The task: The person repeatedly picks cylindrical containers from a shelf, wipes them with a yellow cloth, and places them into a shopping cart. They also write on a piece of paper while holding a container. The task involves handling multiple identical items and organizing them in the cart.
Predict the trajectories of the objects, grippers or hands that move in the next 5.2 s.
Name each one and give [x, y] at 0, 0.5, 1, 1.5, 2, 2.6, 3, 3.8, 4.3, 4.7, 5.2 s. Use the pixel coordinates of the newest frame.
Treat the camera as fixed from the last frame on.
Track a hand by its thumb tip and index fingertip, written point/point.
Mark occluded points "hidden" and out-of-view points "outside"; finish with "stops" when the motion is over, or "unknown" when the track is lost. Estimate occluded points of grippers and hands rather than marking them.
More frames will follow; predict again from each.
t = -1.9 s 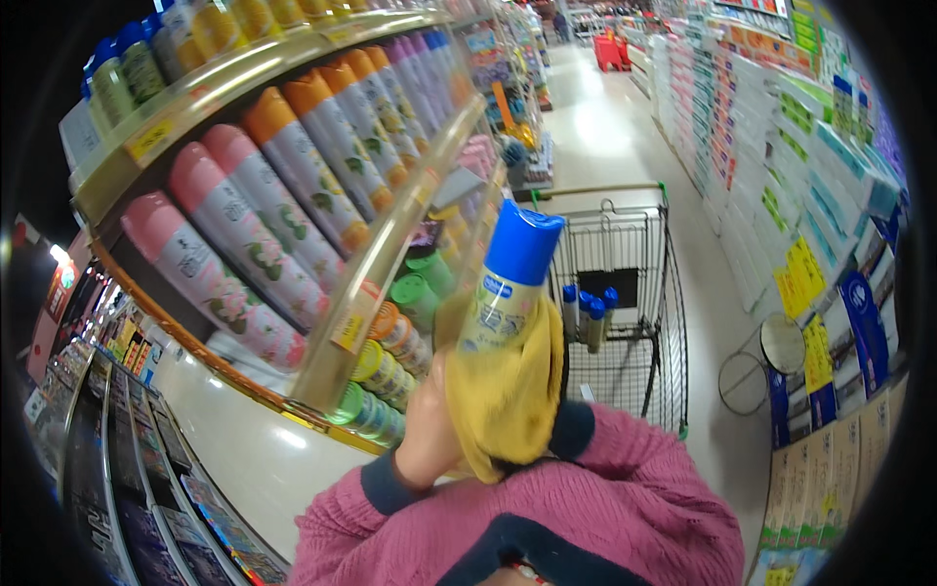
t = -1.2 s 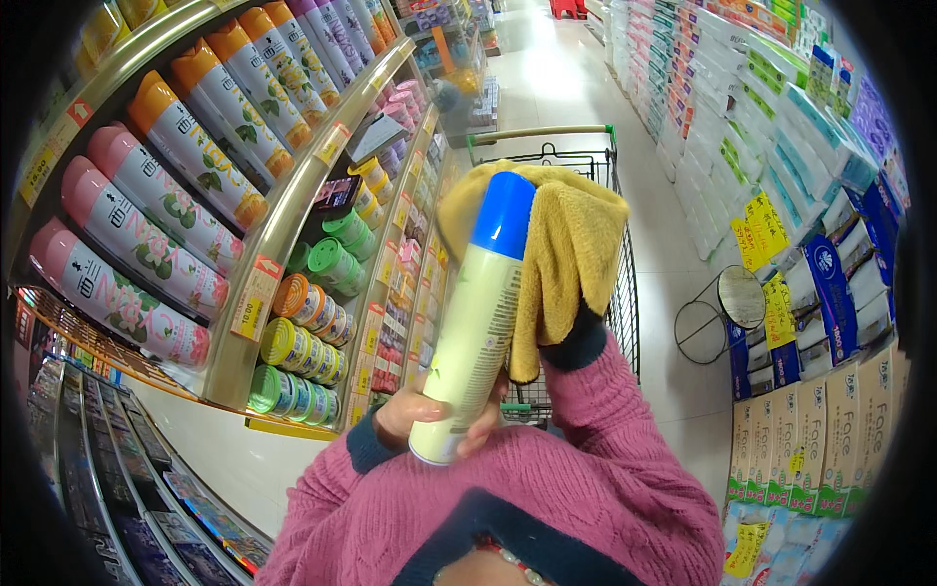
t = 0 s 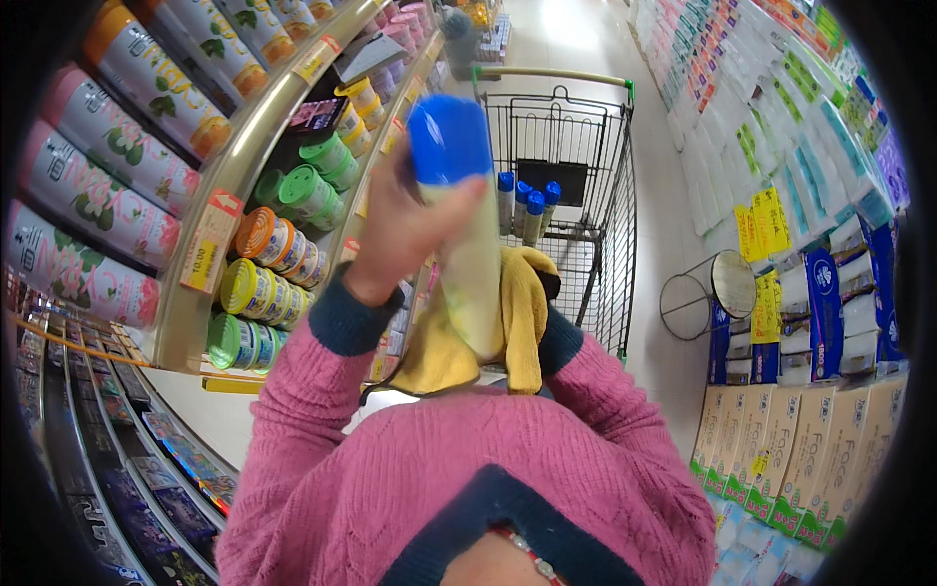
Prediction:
yellow cleaning cloth: [505, 319] [544, 310] [606, 306] [596, 304] [484, 250] [424, 275] [447, 289] [490, 231] [554, 221] [629, 217] [640, 207]
pale green spray can with blue cap: [461, 227] [540, 240] [499, 228] [520, 218] stops
pale green spray can with blue cap: hidden hidden hidden hidden hidden hidden hidden [431, 299] [480, 288] [538, 246] [511, 272]
left hand: [484, 200]/[466, 140] [555, 250]/[542, 197] [517, 221]/[496, 213] [515, 196]/[495, 188] [283, 226]/[190, 142] unknown
right hand: [463, 283]/[441, 266] [549, 269]/[522, 277] [597, 307]/[600, 297] [585, 299]/[584, 295] [460, 239]/[455, 233] [401, 251]/[397, 228] [425, 305]/[412, 262] [491, 216]/[543, 165] [565, 204]/[591, 173] [570, 244]/[588, 162] [593, 245]/[638, 186]

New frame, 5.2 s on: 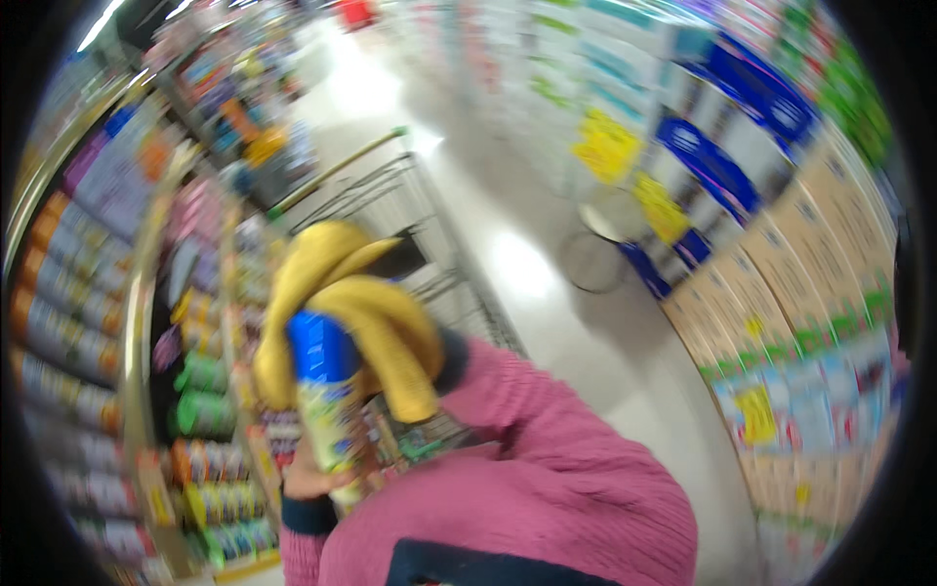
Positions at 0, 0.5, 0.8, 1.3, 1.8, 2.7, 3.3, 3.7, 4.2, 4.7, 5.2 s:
yellow cleaning cloth: [359, 311] [388, 367] [412, 369] [411, 429] [414, 371] [448, 326] [492, 321] [492, 326] [490, 354] [436, 351] [402, 385]
pale green spray can with blue cap: [331, 410] [320, 376] [369, 368] [327, 390] [319, 351] [353, 344] [372, 319] [419, 295] [421, 283] [410, 288] [410, 288]
left hand: [350, 478]/[356, 427] [324, 443]/[361, 410] [317, 388]/[296, 369] [356, 373]/[307, 346] [279, 315]/[273, 314] [303, 299]/[324, 310] [336, 274]/[350, 285] [430, 285]/[414, 280] [424, 282]/[407, 271] [389, 333]/[369, 321] [355, 408]/[336, 401]
right hand: [346, 368]/[333, 304] [351, 377]/[334, 352] [369, 357]/[348, 326] [374, 425]/[355, 410] [389, 400]/[372, 373] [420, 330]/[415, 293] [466, 304]/[467, 305] [477, 312]/[481, 310] [472, 338]/[475, 324] [404, 346]/[408, 326] [402, 409]/[362, 367]

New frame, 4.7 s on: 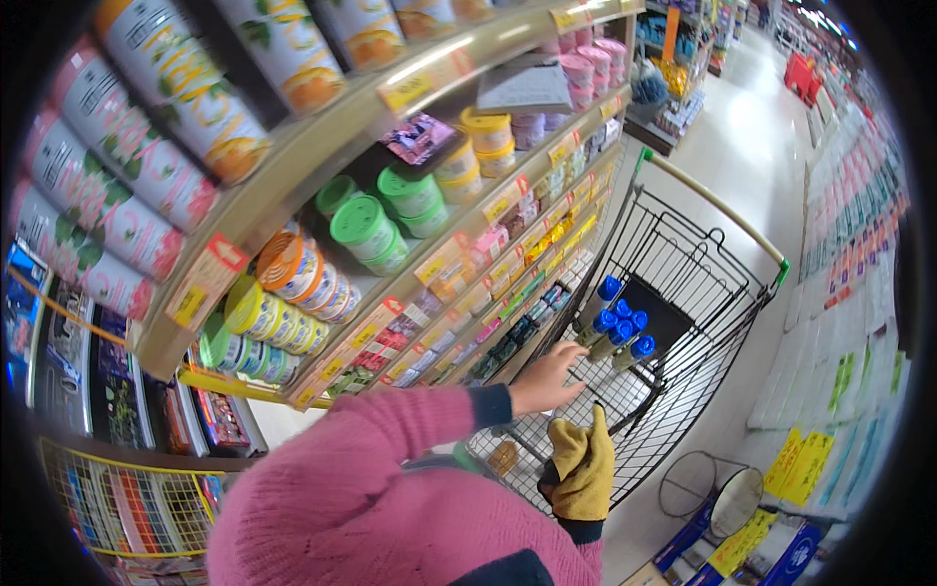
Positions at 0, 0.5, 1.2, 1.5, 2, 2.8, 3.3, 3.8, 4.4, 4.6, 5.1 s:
yellow cleaning cloth: [580, 466] [532, 454] [556, 459] [551, 463] [536, 452] [447, 406] [419, 435] [478, 428] [453, 442] [545, 377] [561, 401]
pale green spray can with blue cap: hidden hidden hidden hidden hidden hidden hidden hidden [474, 382] [459, 437] [481, 409]
left hand: [581, 385]/[586, 353] [483, 392]/[481, 364] [485, 401]/[486, 380] [473, 399]/[475, 381] [399, 381]/[400, 386] unknown
right hand: [576, 434]/[598, 415] [503, 460]/[536, 398] [519, 446]/[542, 425] [528, 425]/[533, 426] [510, 420]/[524, 419] [416, 376]/[431, 374] [395, 395]/[407, 391] [472, 378]/[471, 386] [483, 401]/[454, 388] [540, 357]/[548, 351] [522, 356]/[532, 333]

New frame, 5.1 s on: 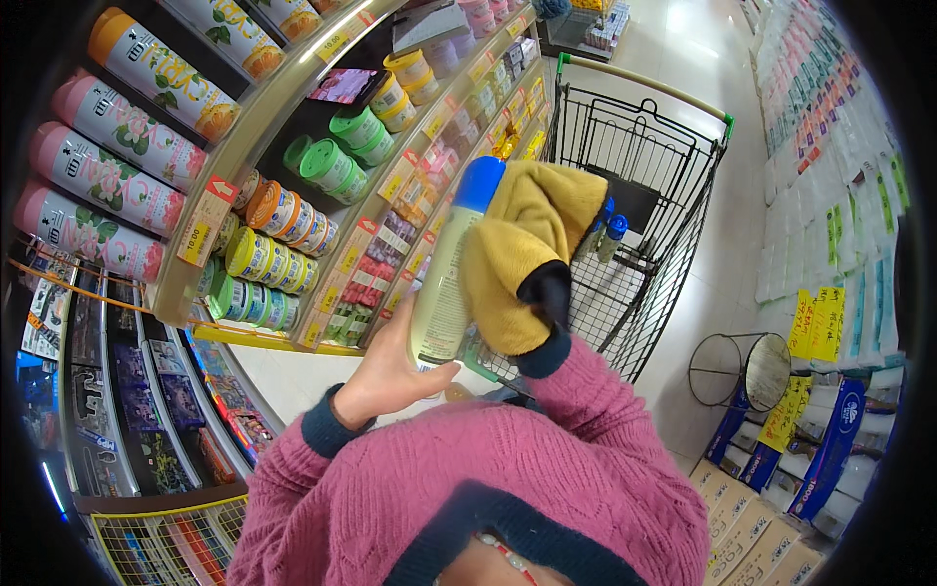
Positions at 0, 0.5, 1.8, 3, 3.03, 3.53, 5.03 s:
yellow cleaning cloth: [530, 252] [564, 240] [510, 318] [612, 306] [611, 308] [636, 323] [591, 311]
pale green spray can with blue cap: [454, 267] [487, 283] [451, 229] [532, 234] [532, 234] [557, 236] [598, 240]
left hand: [453, 367]/[438, 292] [433, 391]/[474, 339] [476, 259]/[473, 212] [536, 185]/[543, 205] [537, 186]/[544, 207] [562, 194]/[565, 216] [551, 248]/[541, 233]
right hand: [481, 221]/[482, 198] [506, 221]/[542, 166] [469, 327]/[462, 271] [618, 252]/[607, 251] [618, 254]/[606, 253] [652, 277]/[644, 285] [600, 269]/[580, 294]

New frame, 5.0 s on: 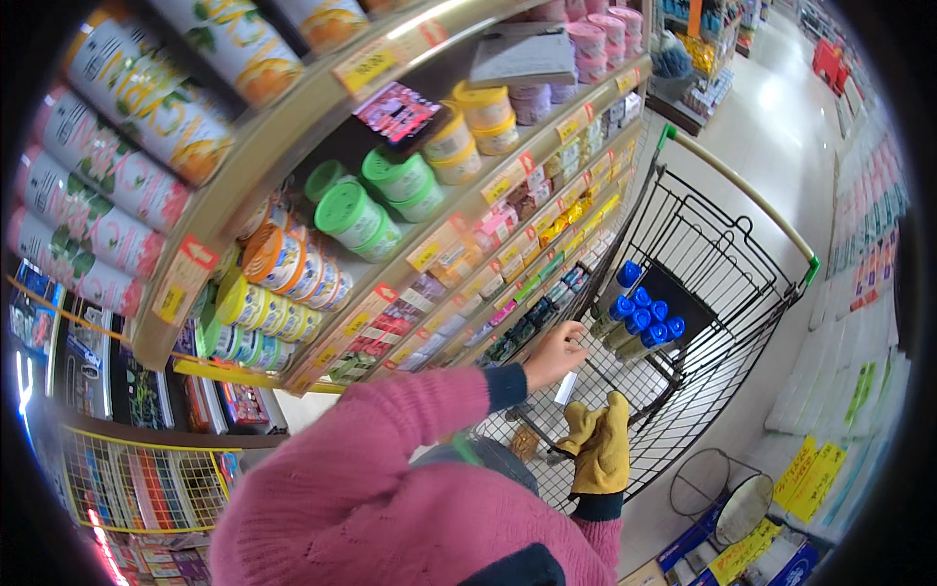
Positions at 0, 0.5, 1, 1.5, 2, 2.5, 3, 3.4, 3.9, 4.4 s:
yellow cleaning cloth: [597, 444] [561, 433] [557, 444] [548, 438] [537, 436] [513, 430] [468, 426] [489, 430] [501, 424] [498, 425]
left hand: [585, 351]/[580, 327] [412, 188]/[396, 149] [376, 111]/[366, 101] [375, 218]/[369, 179] [391, 331]/[390, 300] [276, 368]/[250, 337] [257, 381]/[250, 398] [288, 381]/[280, 403] [317, 383]/[298, 408] [321, 383]/[299, 410]
right hand: [626, 404]/[594, 422] [578, 384]/[548, 408] [581, 395]/[553, 424] [589, 389]/[543, 417] [580, 381]/[517, 420] [556, 372]/[488, 415] [506, 370]/[436, 405] [537, 379]/[470, 409] [537, 370]/[481, 405] [536, 369]/[481, 416]

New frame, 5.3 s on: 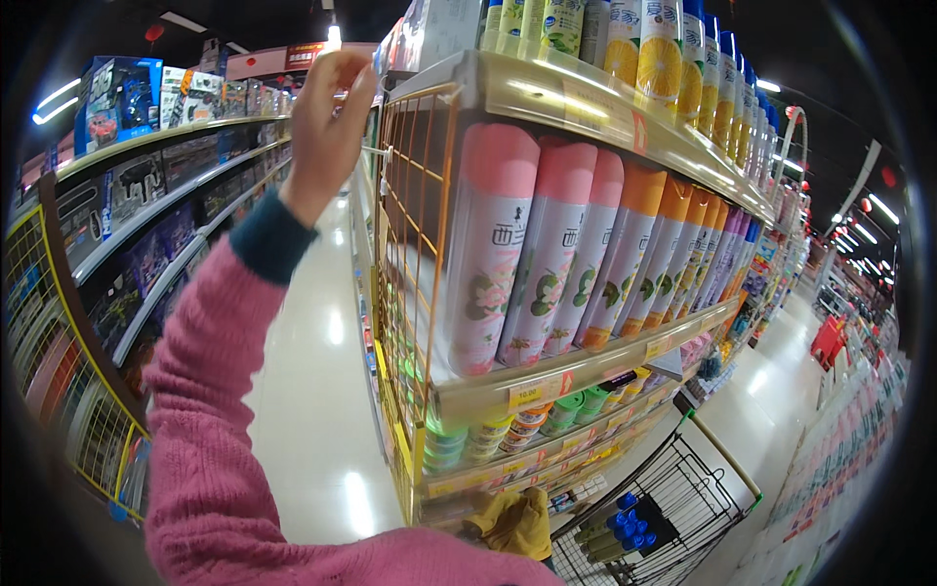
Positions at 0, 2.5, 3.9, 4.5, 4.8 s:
yellow cleaning cloth: [512, 523] [583, 521] [677, 527] [699, 523] [632, 565]
pale green spray can with blue cap: [511, 26] [287, 397] [566, 541] [626, 511] [651, 497]
left hand: [370, 76]/[367, 61] [197, 348]/[261, 276] outside/[574, 549] [578, 567]/[585, 523] [596, 523]/[604, 549]
right hand: [558, 488]/[506, 499] [620, 495]/[563, 507] [669, 511]/[686, 489] [691, 499]/[712, 483] [622, 541]/[644, 515]

